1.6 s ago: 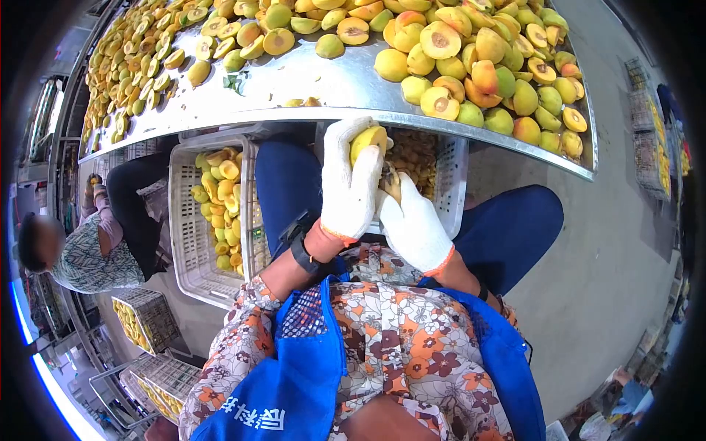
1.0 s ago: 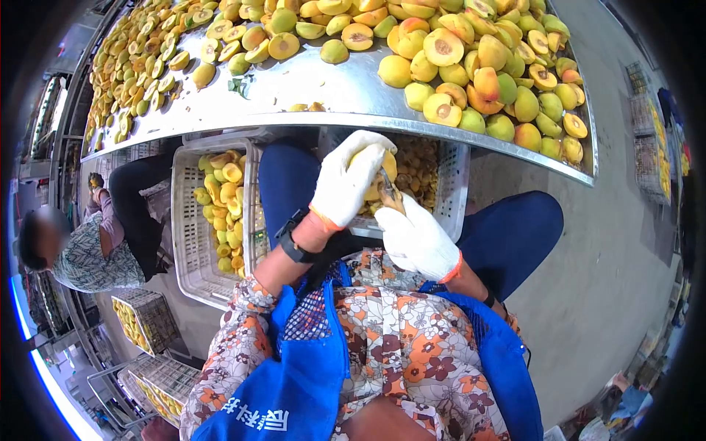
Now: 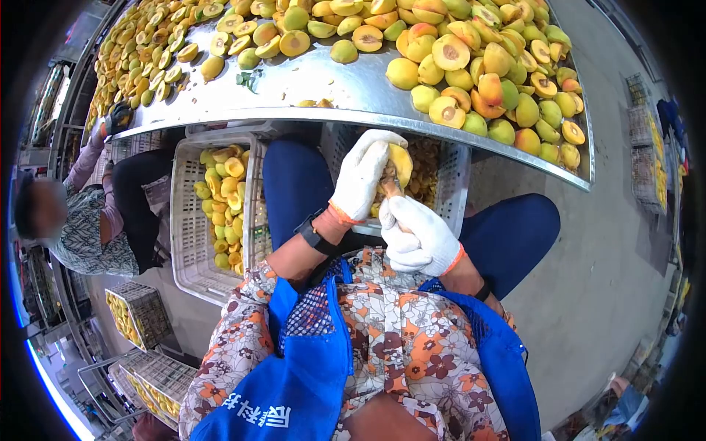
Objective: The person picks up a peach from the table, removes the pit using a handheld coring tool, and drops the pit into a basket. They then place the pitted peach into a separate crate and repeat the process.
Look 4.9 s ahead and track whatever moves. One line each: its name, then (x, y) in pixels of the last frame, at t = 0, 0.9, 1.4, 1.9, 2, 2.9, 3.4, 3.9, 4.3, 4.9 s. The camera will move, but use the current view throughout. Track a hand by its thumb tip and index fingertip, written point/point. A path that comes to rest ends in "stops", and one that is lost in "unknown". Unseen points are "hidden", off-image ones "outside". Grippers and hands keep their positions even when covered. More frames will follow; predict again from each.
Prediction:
wooden-handled coring tool: (392, 190) (388, 196) (409, 179) (406, 177) (404, 178) (398, 181) (399, 179) (403, 183) (395, 188) (393, 189)
small yellow-green peach half: (344, 52) (347, 48) (363, 83) (385, 150) (385, 153) (390, 161) (394, 159) (400, 156) (395, 158) (389, 165)
left hand: (385, 146)/(402, 146) (342, 68)/(340, 46) (353, 70)/(367, 63) (363, 138)/(395, 124) (368, 142)/(396, 129) (374, 137)/(394, 141) (377, 139)/(394, 139) (384, 135)/(396, 138) (387, 130)/(395, 149) (385, 141)/(396, 157)
right hand: (396, 201)/(388, 221) (386, 215)/(391, 221) (400, 197)/(411, 184) (393, 191)/(411, 180) (391, 194)/(408, 182) (388, 201)/(401, 188) (389, 201)/(406, 188) (390, 199)/(405, 186) (387, 204)/(396, 192) (387, 209)/(390, 214)

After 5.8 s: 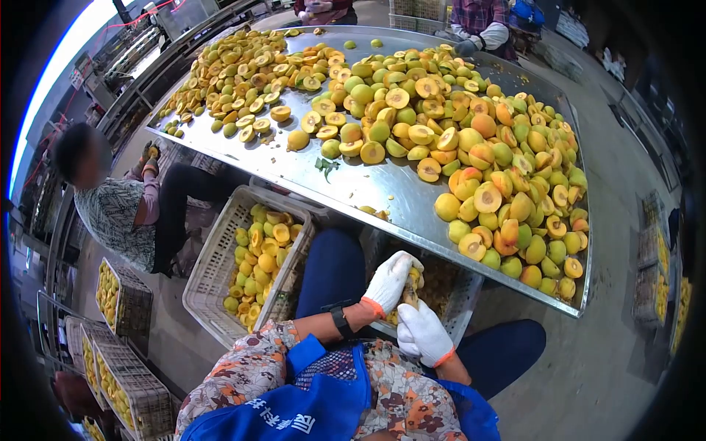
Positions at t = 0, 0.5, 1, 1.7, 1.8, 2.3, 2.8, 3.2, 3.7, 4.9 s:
wooden-handled coring tool: (410, 295) (411, 297) (394, 296) (402, 304) (404, 302) (418, 273) (416, 280) (422, 285) (417, 284) (425, 285)
small yellow-green peach half: (415, 278) (415, 281) (396, 279) hidden hidden hidden hidden hidden hidden hidden
yellow-green peach half: (373, 152) (373, 152) (373, 152) (375, 155) (376, 158) (402, 242) (413, 257) (415, 259) (412, 266) (410, 267)
left hand: (408, 258)/(419, 270) (420, 263)/(425, 277) (390, 251)/(400, 268) (381, 160)/(382, 145) (382, 162)/(382, 148) (407, 229)/(410, 224) (412, 247)/(418, 241) (416, 255)/(424, 246) (408, 252)/(416, 251) (408, 256)/(414, 249)
right hand: (403, 308)/(402, 309) (409, 309)/(403, 319) (393, 311)/(389, 322) (395, 326)/(400, 315) (399, 325)/(400, 316) (409, 287)/(422, 279) (406, 293)/(421, 288) (410, 295)/(418, 289) (407, 298)/(423, 292) (409, 300)/(424, 293)

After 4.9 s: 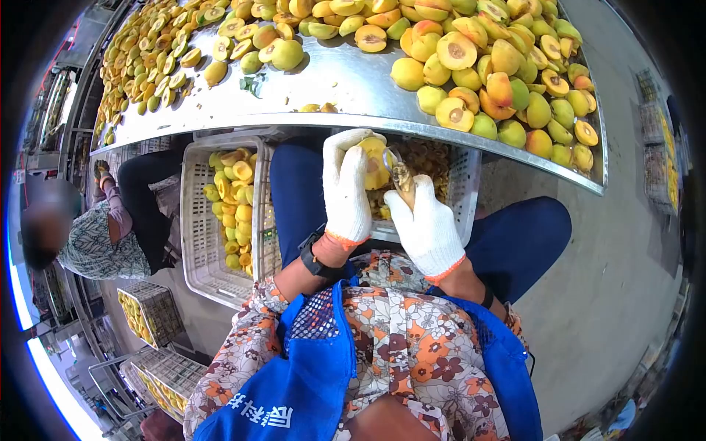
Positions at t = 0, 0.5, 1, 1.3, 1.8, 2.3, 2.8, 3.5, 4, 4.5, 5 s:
wooden-handled coring tool: (402, 180) (394, 191) (399, 190) (395, 181) (395, 186) (400, 196) (392, 195) (383, 191) (356, 196) (403, 198) (392, 199)
yellow-green peach half: (374, 162) (375, 163) (381, 158) (382, 158) (379, 160) (386, 160) (390, 169) (381, 168) (358, 177) hidden hidden
left hand: (360, 150)/(369, 137) (370, 167)/(370, 145) (382, 158)/(390, 140) (367, 148)/(382, 139) (374, 157)/(379, 142) (393, 155)/(397, 148) (386, 155)/(399, 157) (384, 155)/(402, 158) (353, 143)/(381, 162) (230, 160)/(217, 152) (295, 66)/(296, 40)
right hand: (385, 205)/(404, 190) (383, 212)/(397, 194) (382, 212)/(389, 195) (385, 200)/(404, 189) (389, 210)/(401, 196) (390, 210)/(379, 207) (390, 214)/(388, 222) (388, 205)/(386, 223) (367, 215)/(366, 232) (401, 218)/(403, 225) (389, 216)/(392, 219)

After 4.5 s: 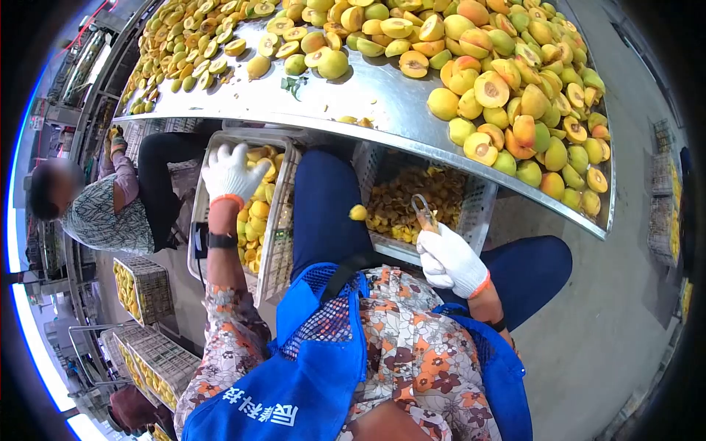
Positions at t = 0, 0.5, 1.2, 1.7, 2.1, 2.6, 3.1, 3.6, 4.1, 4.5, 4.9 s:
wooden-handled coring tool: (426, 218) (415, 217) (427, 190) (426, 196) (425, 207) (422, 205) (415, 210) (422, 222) (451, 210) (453, 183) (445, 189)
large yellow-green peach half: (332, 64) (336, 68) (417, 168) (420, 173) (422, 182) (423, 180) (404, 159) hidden hidden hidden hidden
large golden peach half: (443, 104) (443, 104) (443, 104) (443, 104) (443, 104) (443, 104) (443, 104) (443, 104) (419, 100) (433, 154) (432, 167)
left hand: (262, 154)/(251, 144) (340, 77)/(345, 52) (402, 173)/(429, 145) (408, 165)/(426, 147) (417, 158)/(438, 165) (427, 155)/(444, 172) (382, 123)/(416, 143) (385, 116)/(379, 96) (423, 108)/(409, 85) (408, 133)/(431, 130) (407, 145)/(427, 139)
right hand: (421, 237)/(422, 243) (410, 233)/(412, 237) (414, 209)/(433, 197) (413, 214)/(432, 191) (411, 226)/(424, 210) (410, 226)/(406, 220) (412, 232)/(408, 235) (418, 240)/(427, 235) (440, 227)/(447, 223) (441, 199)/(456, 195) (430, 208)/(449, 203)

